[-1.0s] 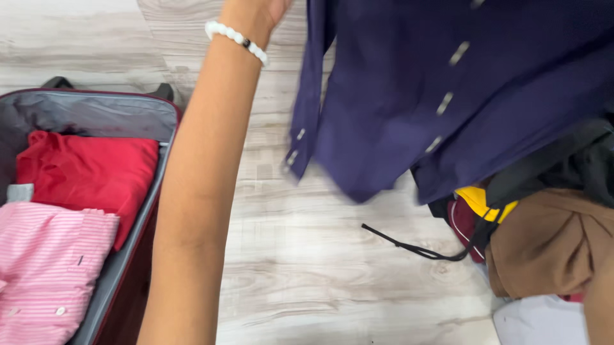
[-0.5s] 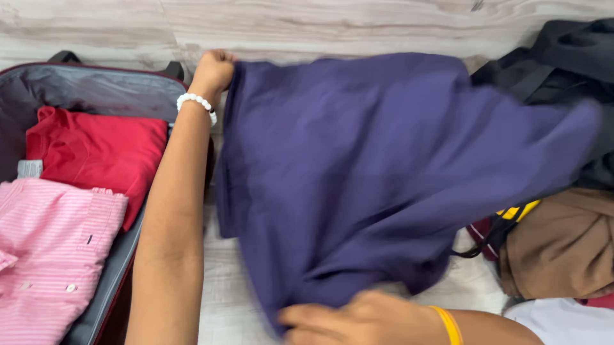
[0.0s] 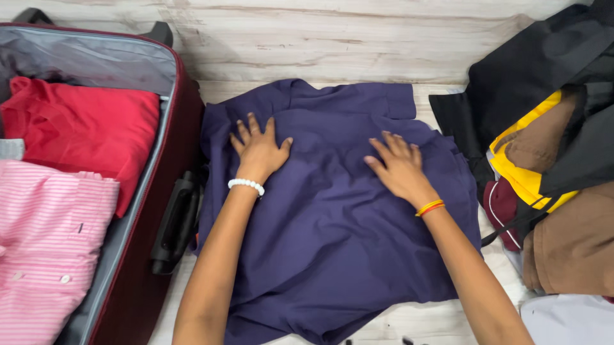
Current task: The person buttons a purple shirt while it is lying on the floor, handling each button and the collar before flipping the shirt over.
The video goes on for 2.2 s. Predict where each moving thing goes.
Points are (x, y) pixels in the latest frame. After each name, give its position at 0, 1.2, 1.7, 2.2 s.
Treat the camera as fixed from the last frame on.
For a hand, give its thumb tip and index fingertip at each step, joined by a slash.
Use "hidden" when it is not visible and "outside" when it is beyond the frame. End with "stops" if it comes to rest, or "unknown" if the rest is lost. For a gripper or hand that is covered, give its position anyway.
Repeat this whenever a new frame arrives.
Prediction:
purple button-up shirt: (341, 211) (332, 195) (339, 202) (339, 164)
left hand: (288, 139)/(270, 116) (284, 142)/(268, 115) (282, 125)/(269, 104) (290, 155)/(276, 133)
right hand: (369, 159)/(376, 136) (444, 101)/(451, 93) (396, 142)/(408, 118) (367, 162)/(375, 137)

